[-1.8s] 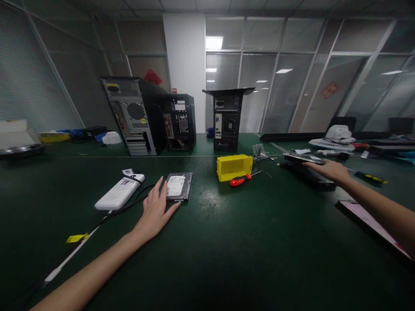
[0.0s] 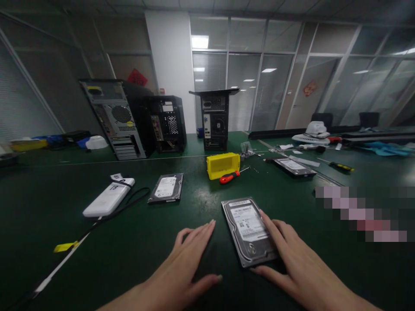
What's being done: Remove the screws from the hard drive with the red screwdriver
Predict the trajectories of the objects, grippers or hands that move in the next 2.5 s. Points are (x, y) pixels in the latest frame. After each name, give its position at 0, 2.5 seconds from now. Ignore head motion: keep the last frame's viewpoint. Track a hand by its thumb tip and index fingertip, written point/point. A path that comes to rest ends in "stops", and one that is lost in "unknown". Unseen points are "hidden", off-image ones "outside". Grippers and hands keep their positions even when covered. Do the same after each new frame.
left hand: (214, 278)/(216, 225) (225, 302)/(232, 244)
right hand: (260, 267)/(260, 214) (247, 231)/(231, 220)

